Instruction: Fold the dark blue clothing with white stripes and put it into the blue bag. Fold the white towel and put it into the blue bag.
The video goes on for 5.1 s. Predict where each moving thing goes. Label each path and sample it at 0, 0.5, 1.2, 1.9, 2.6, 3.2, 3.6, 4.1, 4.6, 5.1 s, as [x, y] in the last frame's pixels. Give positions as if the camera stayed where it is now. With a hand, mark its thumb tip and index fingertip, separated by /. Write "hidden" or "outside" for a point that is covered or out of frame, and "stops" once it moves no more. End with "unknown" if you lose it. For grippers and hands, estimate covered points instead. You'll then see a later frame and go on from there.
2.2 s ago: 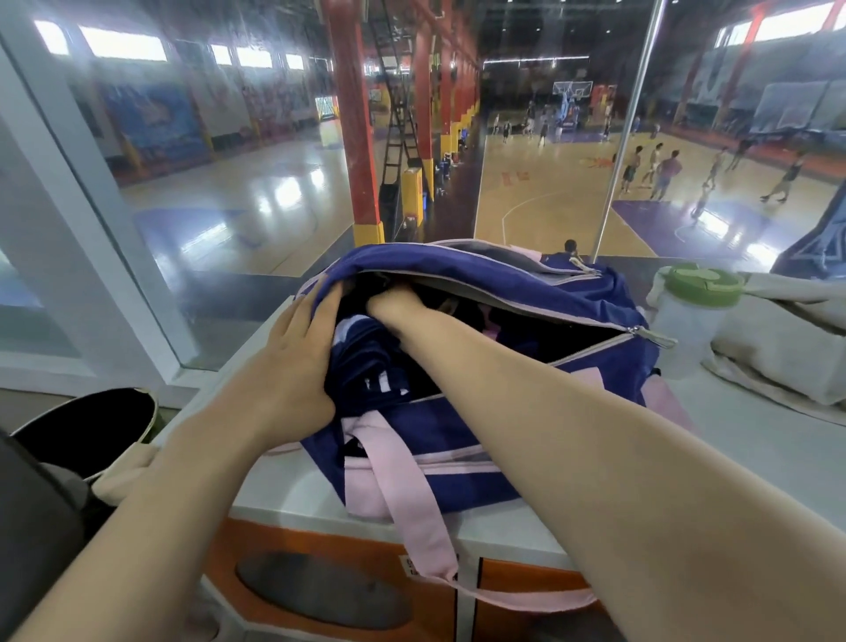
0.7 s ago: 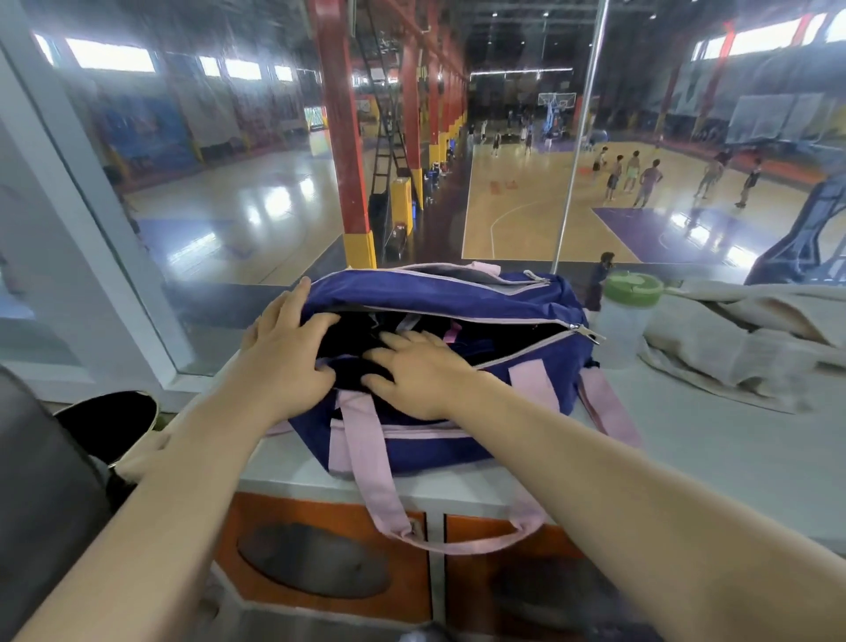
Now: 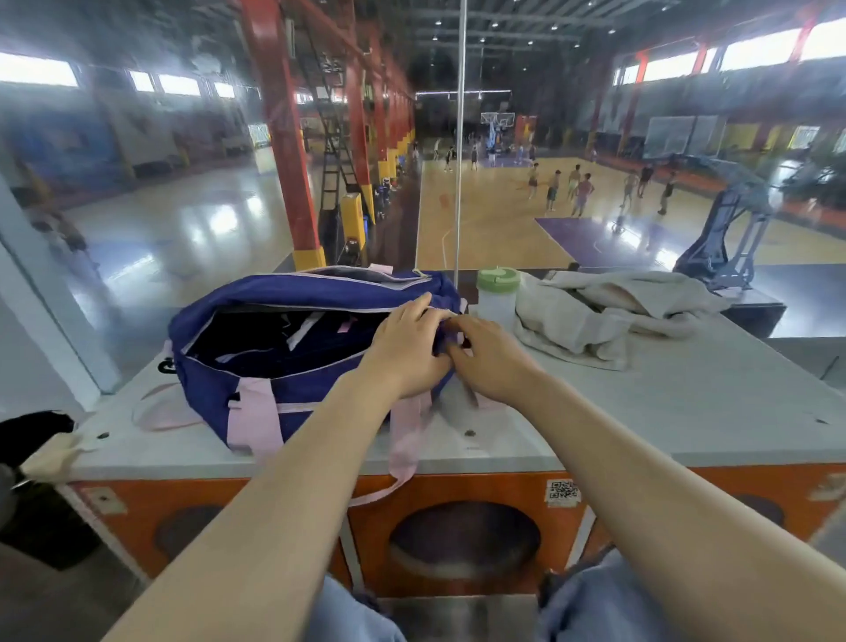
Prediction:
white houndstooth towel: [571, 324] [563, 316] [560, 331] [558, 357] [560, 372] [562, 320] [575, 282] [588, 278] [593, 278] [638, 265]
left hand: [444, 353]/[446, 317] [492, 382]/[492, 343] [494, 370]/[502, 344] [564, 411]/[564, 386] [522, 304]/[511, 256] [507, 308]/[507, 308] [530, 322]/[527, 305] [526, 316]/[512, 292] [539, 314]/[517, 284] [627, 300]/[627, 299]
right hand: [451, 345]/[440, 336] [551, 342]/[549, 316] [582, 363]/[581, 370] [569, 386]/[569, 397] [558, 371]/[574, 361] [595, 304]/[593, 288] [619, 264]/[614, 235] [632, 259]/[631, 241] [640, 255]/[642, 240] [677, 219]/[709, 199]

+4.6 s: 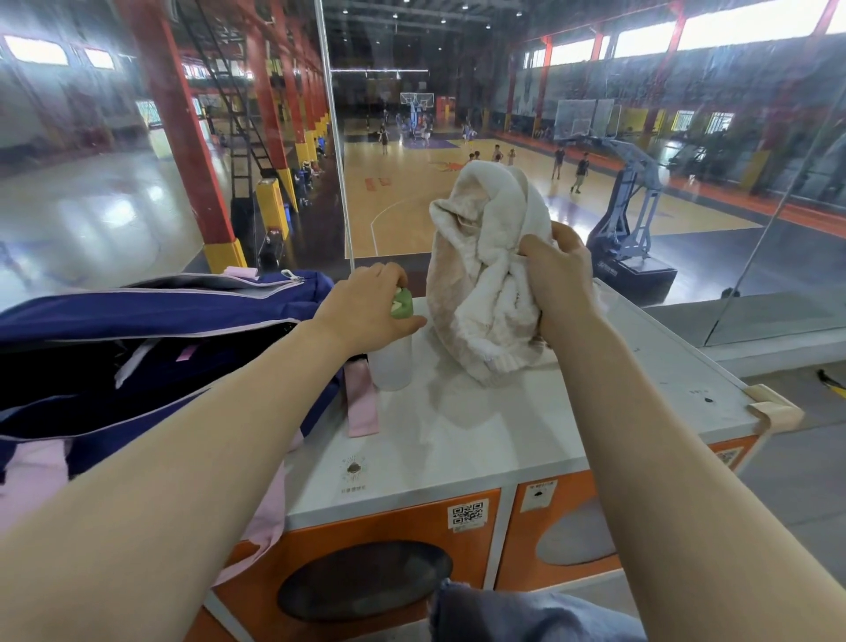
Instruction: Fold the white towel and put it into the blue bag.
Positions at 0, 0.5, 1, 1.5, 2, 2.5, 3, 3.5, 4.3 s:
white houndstooth towel: [486, 270] [534, 254] [497, 350] [518, 362] [484, 340] [478, 359] [490, 351] [456, 383] [480, 417]
left hand: [427, 317]/[403, 282] [508, 302]/[509, 300] [442, 310]/[445, 298] [494, 360]/[499, 309] [416, 300]/[430, 281] [436, 273]/[447, 278] [447, 239]/[451, 230] [490, 299]/[461, 227] [515, 314]/[491, 239]
right hand: [525, 245]/[525, 228] [554, 204]/[589, 179] [517, 327]/[521, 315] [528, 286]/[511, 298] [543, 324]/[527, 283] [520, 362]/[497, 354] [544, 351]/[560, 299] [553, 254]/[555, 257] [480, 252]/[475, 258]

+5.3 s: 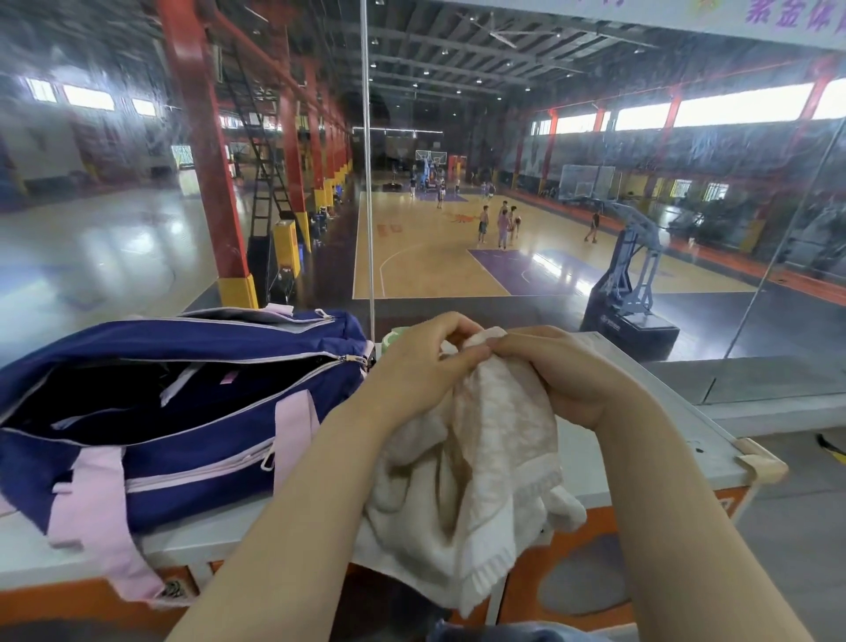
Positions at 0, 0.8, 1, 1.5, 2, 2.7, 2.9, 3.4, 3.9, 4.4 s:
white houndstooth towel: [469, 466] [466, 475] [463, 471] [465, 466] [464, 471] [457, 468] [458, 444] [470, 369] [482, 269] [483, 292]
left hand: [490, 345]/[489, 335] [427, 346]/[436, 327] [418, 325]/[421, 307] [434, 316]/[442, 309] [445, 343]/[468, 305] [454, 283]/[459, 288] [407, 227]/[411, 230] [320, 200]/[328, 210] [268, 91]/[283, 117] [267, 87]/[278, 112]
right hand: [486, 345]/[465, 353] [557, 317]/[541, 290] [507, 315]/[502, 327] [469, 306]/[463, 324] [475, 306]/[476, 331] [478, 373]/[519, 409] [512, 411]/[543, 438] [639, 271]/[642, 278] [721, 55]/[704, 54] [703, 112]/[676, 116]

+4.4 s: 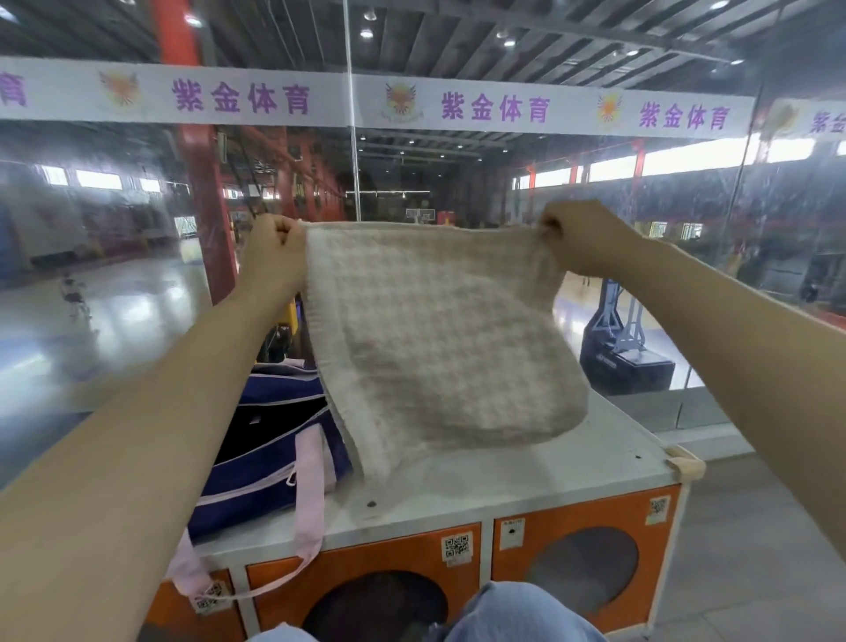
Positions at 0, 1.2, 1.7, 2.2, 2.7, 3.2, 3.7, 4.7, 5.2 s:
white houndstooth towel: [439, 338] [403, 351] [417, 386] [389, 374] [415, 376] [445, 437] [444, 440] [462, 481] [461, 479]
left hand: [295, 221]/[300, 232] [256, 217]/[258, 219] [272, 243]/[277, 251] [261, 241]/[264, 249] [262, 235]/[264, 241] [336, 331]/[340, 337] [347, 346]/[347, 347] [392, 459]/[395, 458] [460, 489]/[450, 452]
right hand: [562, 220]/[550, 221] [534, 227]/[528, 233] [553, 257]/[533, 244] [534, 303]/[534, 320] [539, 251]/[551, 250] [541, 337]/[541, 342] [539, 365]/[532, 366] [558, 467]/[571, 468] [547, 465]/[555, 467]

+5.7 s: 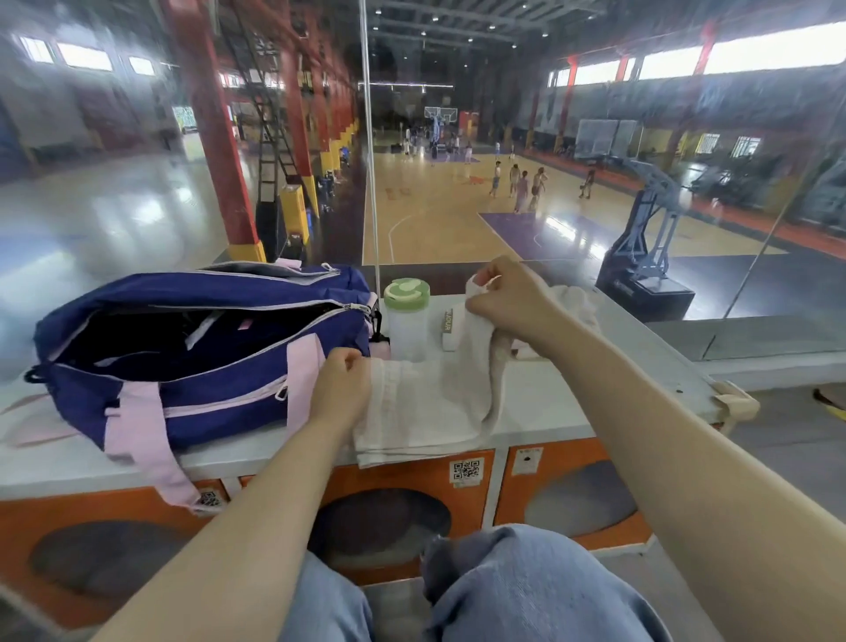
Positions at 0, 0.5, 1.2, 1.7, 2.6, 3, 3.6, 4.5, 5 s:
white houndstooth towel: [436, 397] [411, 397] [398, 408] [414, 401] [260, 340] [186, 358] [183, 379] [179, 364] [183, 315]
blue duffel bag with pink straps: [205, 357] [205, 357] [205, 357] [205, 357] [205, 357] [205, 357] [205, 357] [230, 339] [221, 333]
left hand: [361, 363]/[365, 356] [337, 366]/[355, 372] [362, 379]/[360, 375] [375, 389]/[356, 389] [204, 303]/[219, 304] [146, 338]/[116, 306] [142, 370]/[133, 328] [120, 235]/[144, 231] [114, 228]/[145, 225]
right hand: [473, 296]/[473, 283] [340, 416]/[338, 403] [363, 397]/[375, 361] [426, 368]/[470, 361] [283, 298]/[314, 274] [217, 330]/[231, 272] [174, 351]/[150, 328] [167, 346]/[152, 323] [141, 286]/[142, 281]

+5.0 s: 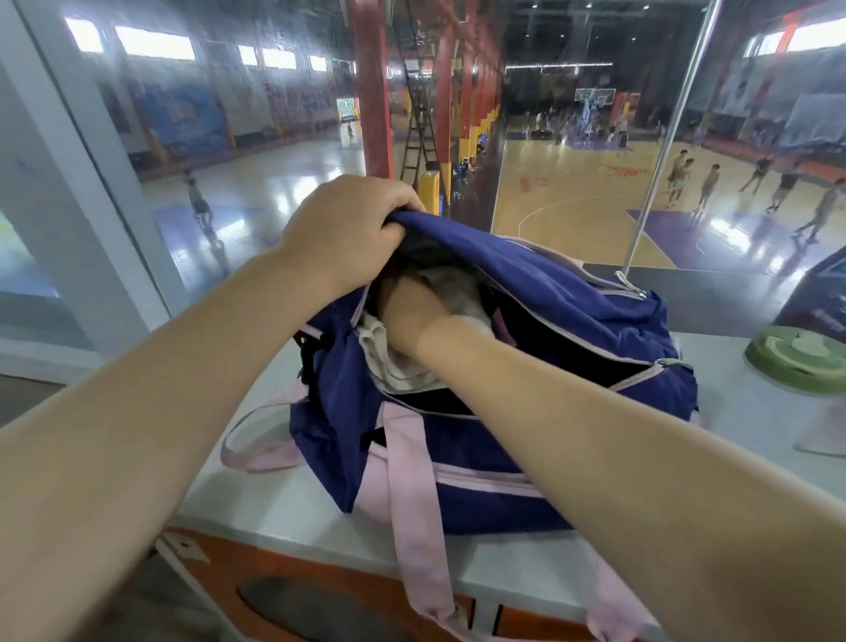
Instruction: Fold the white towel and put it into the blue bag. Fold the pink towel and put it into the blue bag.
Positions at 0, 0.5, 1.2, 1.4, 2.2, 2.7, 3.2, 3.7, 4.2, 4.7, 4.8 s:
white houndstooth towel: [420, 334] [406, 334] [423, 342] [459, 357] stops
pale pink towel with eyelash embroidery: [825, 434] [825, 434] [825, 434] [825, 434] [825, 434] outside outside outside outside outside outside
blue duffel bag with pink straps: [486, 377] [485, 376] [502, 387] [517, 395] [535, 416] stops
left hand: [389, 219]/[422, 216] [389, 214]/[423, 212] [397, 256]/[426, 231] [456, 279]/[471, 250] outside outside outside outside outside outside outside
right hand: [382, 291]/[378, 282] [390, 347]/[403, 308] [412, 374]/[418, 330] [469, 406]/[466, 352] outside outside outside outside outside outside outside

